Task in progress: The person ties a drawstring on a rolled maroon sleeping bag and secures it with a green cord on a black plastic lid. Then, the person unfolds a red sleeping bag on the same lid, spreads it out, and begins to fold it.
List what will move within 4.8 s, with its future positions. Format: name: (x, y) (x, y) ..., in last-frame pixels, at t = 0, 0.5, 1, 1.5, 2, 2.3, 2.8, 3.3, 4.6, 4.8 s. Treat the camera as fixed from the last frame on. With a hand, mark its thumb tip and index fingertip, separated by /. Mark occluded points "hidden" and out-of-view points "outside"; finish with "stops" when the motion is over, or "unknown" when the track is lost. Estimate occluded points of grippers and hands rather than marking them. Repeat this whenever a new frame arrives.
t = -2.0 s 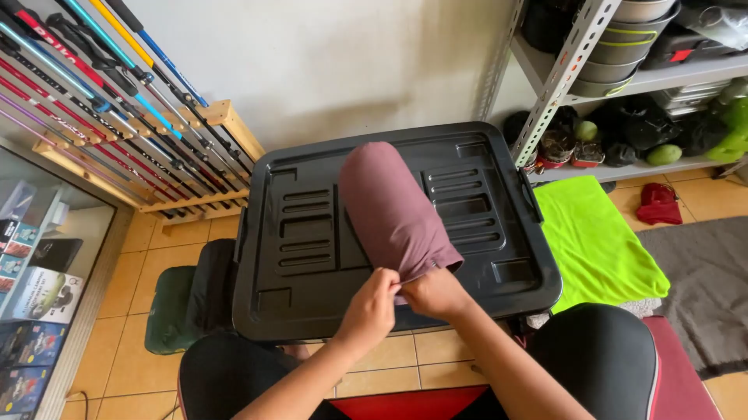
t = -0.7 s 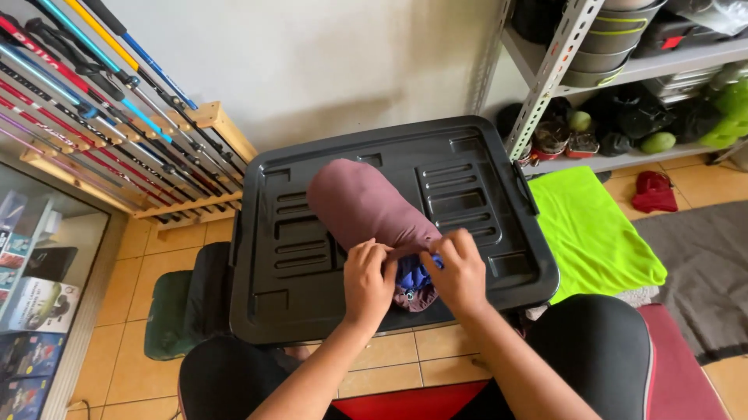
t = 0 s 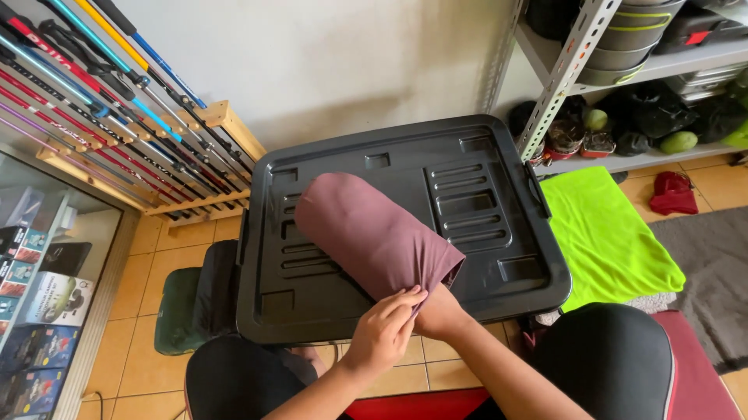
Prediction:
maroon sleeping bag in drawstring stuff sack: (376, 238) (372, 259) (396, 280) (396, 257) (400, 262) (395, 262) (401, 226) (343, 208) (369, 254) (353, 261)
left hand: (413, 310)/(423, 297) (354, 198)/(357, 173) (344, 273)/(344, 256) (338, 251)/(321, 245) (380, 233)/(364, 232) (354, 246)/(341, 237) (343, 258)/(319, 225) (345, 210)/(298, 148) (311, 195)/(314, 171) (307, 174)/(305, 160)
right hand: (402, 298)/(402, 289) (403, 293)/(416, 303) (480, 261)/(480, 254) (451, 257)/(490, 201) (392, 230)/(407, 233) (407, 225)/(413, 221) (454, 229)/(466, 219) (327, 202)/(319, 194) (343, 221)/(359, 195) (310, 221)/(331, 197)

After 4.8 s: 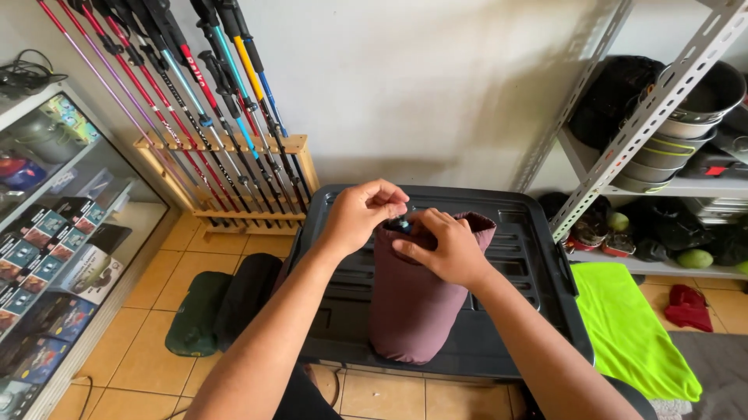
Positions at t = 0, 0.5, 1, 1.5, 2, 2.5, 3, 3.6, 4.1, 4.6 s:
maroon sleeping bag in drawstring stuff sack: (423, 289) (429, 291) (395, 232) (372, 249) (376, 247) (383, 237) (375, 253) (382, 243) (377, 252) (380, 251)
left hand: (404, 211)/(405, 199) (443, 268)/(427, 223) (390, 191)/(404, 183) (425, 308)/(429, 307) (409, 306)/(445, 276) (403, 292)/(429, 267) (401, 313)/(440, 272) (413, 283)/(425, 277) (414, 318)/(442, 279) (424, 303)/(437, 289)
right hand: (394, 248)/(411, 233) (427, 187)/(418, 189) (569, 155)/(564, 150) (511, 340)/(511, 342) (408, 307)/(420, 311) (445, 317)/(449, 331) (450, 319)/(448, 333) (497, 321)/(490, 337) (487, 322)/(481, 336) (467, 313)/(462, 322)

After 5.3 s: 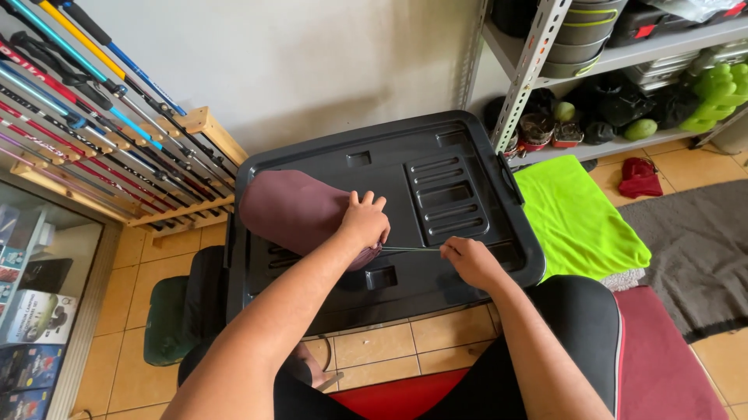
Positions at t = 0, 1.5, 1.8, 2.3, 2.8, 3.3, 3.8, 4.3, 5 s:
maroon sleeping bag in drawstring stuff sack: (309, 216) (309, 212) (307, 213) (305, 214) (308, 215) (307, 212) (311, 214) (318, 203) (328, 202)
left hand: (375, 244)/(383, 242) (475, 242)/(479, 228) (524, 227)/(523, 220) (475, 230)/(471, 219) (415, 231)/(414, 225) (387, 230)/(387, 217) (371, 260)/(383, 207) (376, 235)/(375, 234) (357, 258)/(390, 226)
right hand: (447, 248)/(444, 255) (512, 220)/(521, 215) (520, 214)/(525, 214) (528, 209)/(528, 213) (423, 242)/(423, 231) (420, 241)/(431, 250) (381, 238)/(391, 239) (387, 250)/(395, 259) (380, 266)/(384, 275)

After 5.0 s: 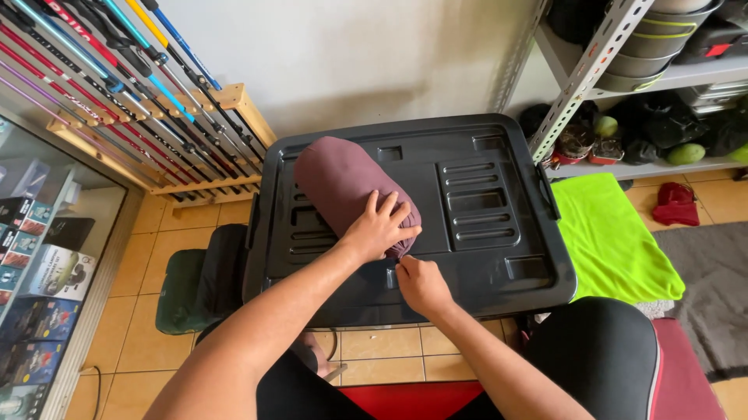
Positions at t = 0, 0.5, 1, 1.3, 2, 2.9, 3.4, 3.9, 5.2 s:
maroon sleeping bag in drawstring stuff sack: (355, 195) (345, 194) (346, 208) (348, 209) (350, 215) (397, 201) (422, 221) (410, 264) (425, 270)
left hand: (378, 255)/(416, 227) (385, 263)/(403, 220) (408, 234)/(421, 219) (431, 254)/(433, 247) (383, 269)/(323, 213) (335, 199)/(324, 185) (416, 279)/(399, 249) (334, 233)/(345, 229) (370, 260)/(348, 219)
right hand: (400, 266)/(404, 276) (425, 251)/(424, 259) (443, 255)/(435, 263) (444, 258)/(443, 268) (424, 305)/(426, 316) (444, 221)/(452, 224) (461, 263)/(474, 214) (415, 225)/(431, 196) (438, 249)/(465, 227)

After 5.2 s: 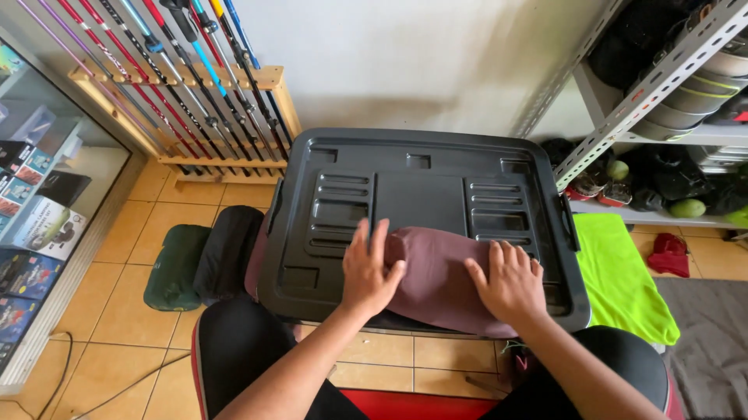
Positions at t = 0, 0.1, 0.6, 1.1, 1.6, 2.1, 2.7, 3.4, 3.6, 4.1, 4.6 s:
maroon sleeping bag in drawstring stuff sack: (453, 281) (454, 283) (444, 280) (449, 273) (449, 279) (452, 272) (442, 275) (446, 278) (446, 284) (444, 278) (434, 231)
left hand: (401, 263)/(385, 219) (434, 274)/(437, 228) (397, 256)/(367, 242) (429, 246)/(420, 217) (453, 259)/(439, 230) (384, 256)/(369, 239) (360, 221)/(378, 232) (379, 239)/(389, 227) (385, 236)/(410, 219) (428, 258)/(417, 237) (381, 225)/(354, 186)
right hand: (468, 262)/(493, 245) (455, 271)/(485, 245) (500, 261)/(517, 267) (470, 253)/(481, 230) (455, 255)/(470, 233) (516, 275)/(520, 257) (537, 247)/(507, 241) (527, 245)/(513, 237) (514, 247)/(514, 232) (455, 256)/(474, 240) (479, 268)/(514, 223)

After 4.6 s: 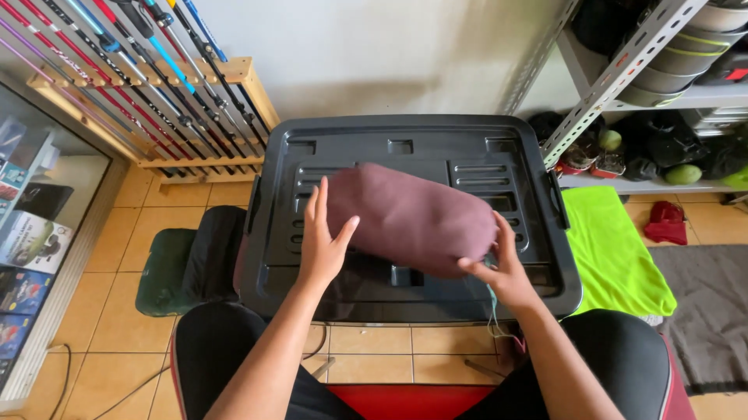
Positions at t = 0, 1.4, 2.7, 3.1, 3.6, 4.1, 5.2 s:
maroon sleeping bag in drawstring stuff sack: (410, 219) (388, 190) (387, 199) stops
left hand: (354, 218)/(323, 178) (420, 288)/(424, 290) (418, 271)/(415, 272) (418, 275)/(416, 274) (406, 288)/(412, 297) (398, 288)/(402, 296) (422, 279)/(421, 271)
right hand: (459, 254)/(495, 205) (428, 268)/(420, 276) (434, 276)/(444, 264) (449, 264)/(441, 268) (421, 281)/(416, 279) (437, 272)/(433, 270) (430, 268)/(431, 269)

